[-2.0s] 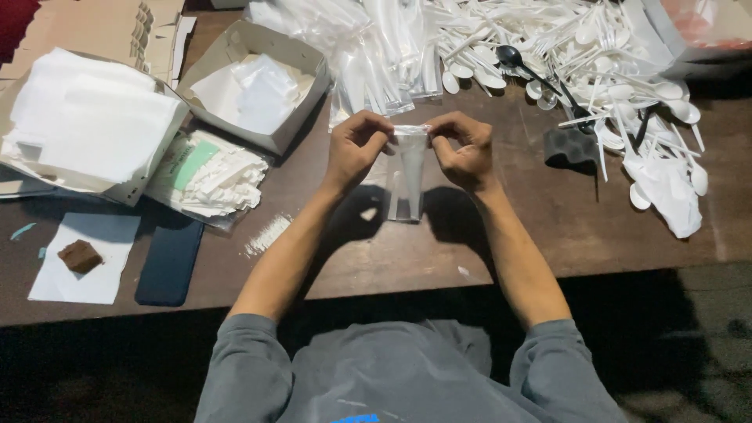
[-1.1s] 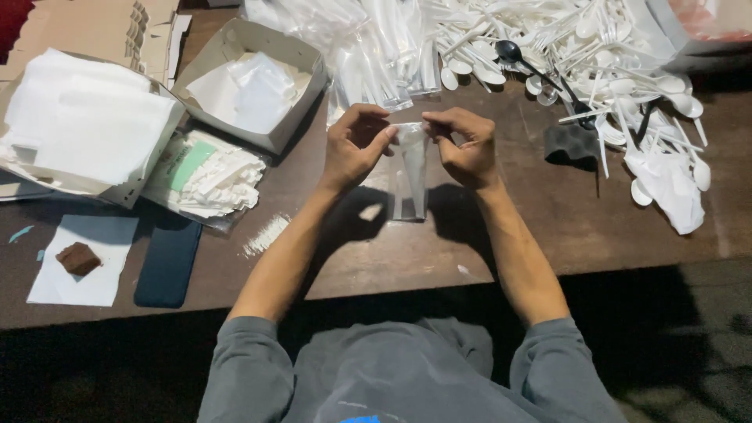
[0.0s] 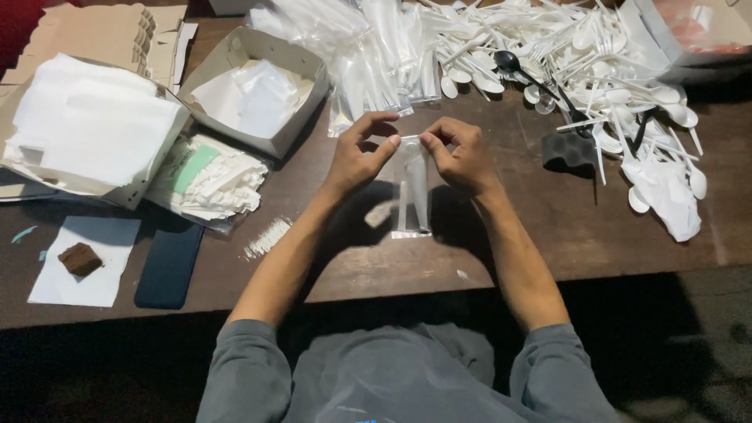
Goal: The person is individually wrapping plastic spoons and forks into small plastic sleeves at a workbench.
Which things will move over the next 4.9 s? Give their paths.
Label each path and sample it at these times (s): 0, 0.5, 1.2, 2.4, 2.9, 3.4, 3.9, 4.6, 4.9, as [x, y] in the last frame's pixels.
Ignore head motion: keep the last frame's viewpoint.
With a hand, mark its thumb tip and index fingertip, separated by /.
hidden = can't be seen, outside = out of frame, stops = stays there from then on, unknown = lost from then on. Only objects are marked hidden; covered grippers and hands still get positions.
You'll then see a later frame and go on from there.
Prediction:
clear sleeve with napkin-wrapped cutlery: [412, 186] [414, 193] [416, 194] [385, 149] [379, 136] [376, 87] outside outside outside
left hand: [400, 137]/[397, 116] [406, 142]/[406, 146] [405, 145]/[399, 148] [354, 106]/[355, 113] [341, 103]/[341, 110] [362, 121]/[357, 118] [365, 121]/[360, 114] [355, 110]/[354, 106] [357, 113]/[356, 105]
right hand: [424, 131]/[422, 142] [413, 140]/[416, 148] [414, 138]/[411, 141] [390, 161]/[397, 138] [399, 153]/[392, 142] [407, 110]/[399, 98] [350, 17]/[347, 7] [336, 0]/outside [394, 43]/[402, 41]

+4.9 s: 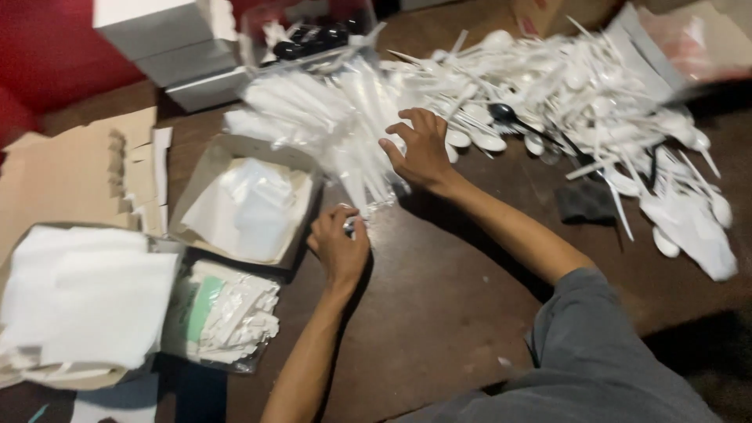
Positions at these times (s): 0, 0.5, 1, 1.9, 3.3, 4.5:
white plastic fork: [618, 206] [618, 206] [626, 192] [438, 260] [452, 284] [452, 284]
white plastic spoon: [666, 242] [666, 242] [666, 242] [666, 242] [683, 253] [506, 259]
left hand: [358, 223]/[356, 215] [553, 226]/[548, 221] [618, 209]/[603, 191] [421, 245]/[418, 229] [658, 276]/[665, 256] [488, 229]/[489, 208]
right hand: [382, 142]/[390, 134] [620, 195]/[627, 197] [639, 226]/[643, 219] [456, 291]/[460, 286] [692, 265]/[695, 263] [514, 275]/[514, 267]

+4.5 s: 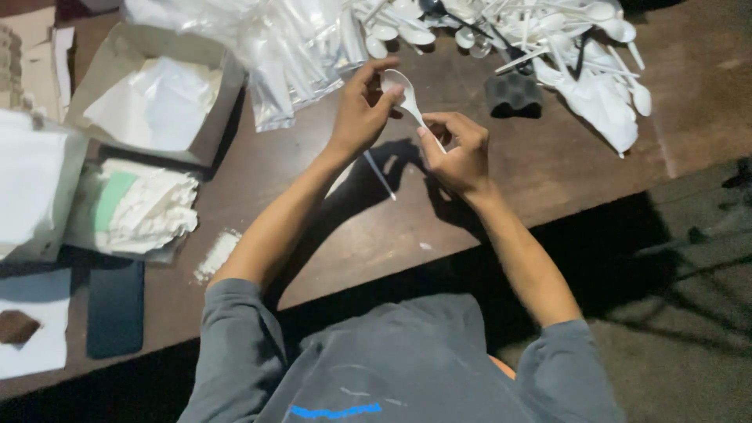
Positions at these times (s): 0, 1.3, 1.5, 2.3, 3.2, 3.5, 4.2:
white plastic fork: [376, 170] [363, 158] hidden hidden hidden [361, 159] [361, 159]
white plastic spoon: [415, 112] [364, 150] [350, 144] [370, 177] stops
empty clear plastic sleeve: hidden hidden hidden [144, 88] [127, 74] [202, 59] [317, 110]
left hand: [401, 87]/[400, 64] [292, 102]/[297, 95] [195, 95]/[201, 90] [160, 123]/[148, 104] [49, 41]/[13, 26] [139, 44]/[116, 28] [270, 127]/[250, 113]
right hand: [423, 129]/[423, 119] [360, 150]/[366, 151] [317, 135]/[326, 142] [186, 130]/[182, 111] [141, 88]/[131, 68] [275, 77]/[275, 76] [367, 85]/[360, 63]

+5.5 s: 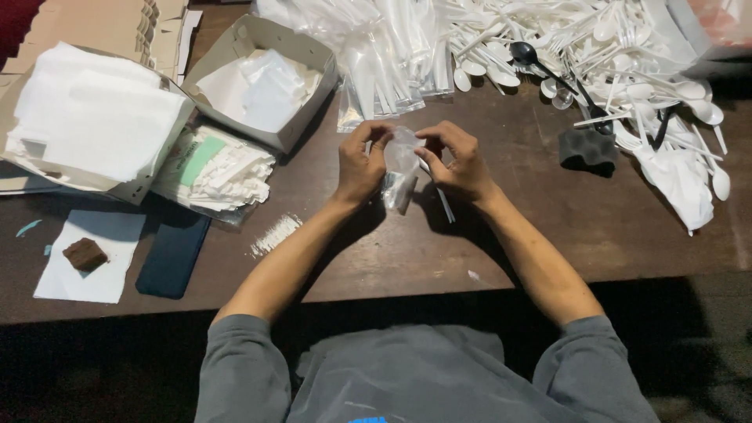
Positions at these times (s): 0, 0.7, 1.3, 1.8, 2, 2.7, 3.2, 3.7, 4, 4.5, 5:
empty clear plastic sleeve: [401, 165] [403, 183] [400, 187] [404, 181] [402, 176] [394, 150] [397, 132] [393, 134] [384, 137] [370, 131] [388, 153]
left hand: [394, 131]/[397, 127] [409, 152]/[414, 151] [409, 163]/[404, 162] [407, 171]/[392, 168] [406, 158]/[397, 157] [380, 125]/[381, 138] [338, 95]/[359, 94] [419, 131]/[381, 89] [418, 146]/[381, 90] [395, 137]/[369, 96] [357, 106]/[368, 119]
right hand: [414, 147]/[415, 134] [407, 161]/[427, 158] [412, 172]/[421, 168] [419, 169]/[417, 158] [417, 161]/[416, 115] [406, 164]/[424, 104] [419, 144]/[430, 105] [396, 163]/[420, 128] [388, 171]/[387, 144] [433, 137]/[434, 129] [407, 161]/[407, 145]

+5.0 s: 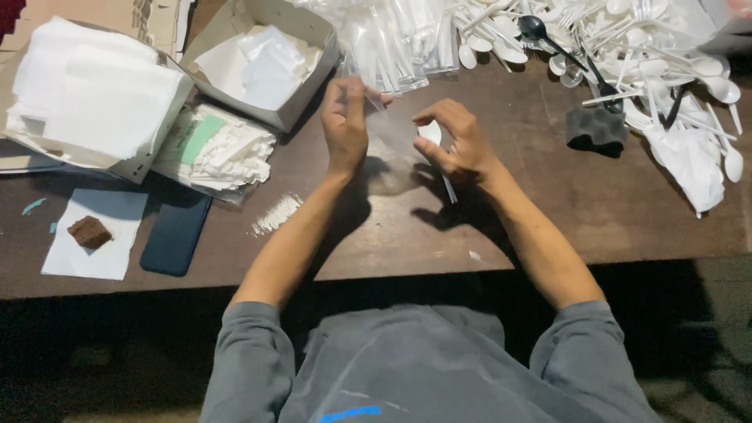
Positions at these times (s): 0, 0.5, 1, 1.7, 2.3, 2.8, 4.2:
empty clear plastic sleeve: [394, 132] [411, 108] [412, 89] [419, 109] stops
white paper napkin: [108, 101] [108, 101] [108, 101] [108, 101] [108, 101] [110, 94] outside
left hand: [362, 80]/[373, 95] [362, 82]/[354, 92] [368, 78]/[364, 90] [186, 55]/[202, 63] [128, 144]/[125, 144] [121, 150]/[106, 149] outside
right hand: [413, 139]/[414, 123] [471, 92]/[467, 78] [471, 88]/[455, 82] [363, 83]/[361, 71] [165, 144]/[168, 123] [133, 147]/[131, 126] [127, 156]/[122, 107]

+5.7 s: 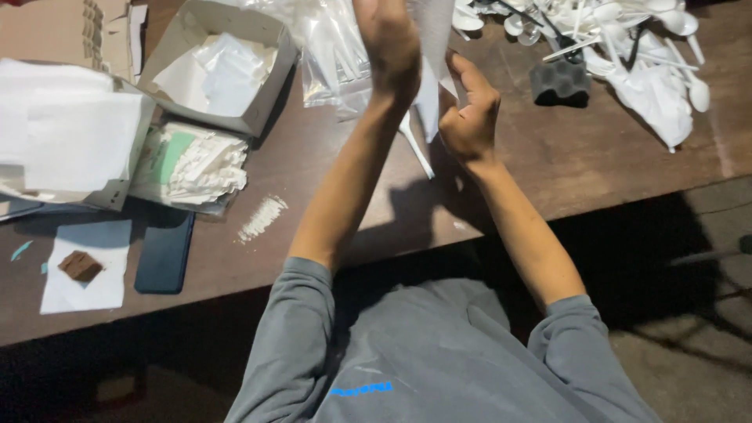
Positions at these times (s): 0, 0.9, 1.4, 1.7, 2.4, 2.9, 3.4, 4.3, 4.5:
white plastic fork: [414, 143] [404, 128] [409, 133] [371, 131] [336, 160] [349, 166] hidden hidden hidden
white plastic spoon: [412, 140] [403, 124] [406, 129] [366, 127] [333, 158] [346, 162] [338, 158] hidden hidden
white paper napkin: [432, 59] [336, 152] [342, 164] [342, 164] [342, 164] [342, 164] [337, 167] [332, 173] [333, 175]
left hand: outside [373, 150]/[364, 148] [304, 137]/[299, 121] [306, 144]/[301, 125] [309, 144]/[305, 134] [317, 149]/[308, 135] [317, 147]/[306, 131] [320, 154]/[303, 140] [323, 157]/[316, 126]
right hand: [436, 83]/[442, 51] [394, 137]/[393, 130] [409, 140]/[408, 131] [366, 140]/[367, 130] [333, 166]/[336, 161] [357, 142]/[375, 124] [343, 148]/[331, 112] [340, 159]/[335, 144] [338, 163]/[339, 160]

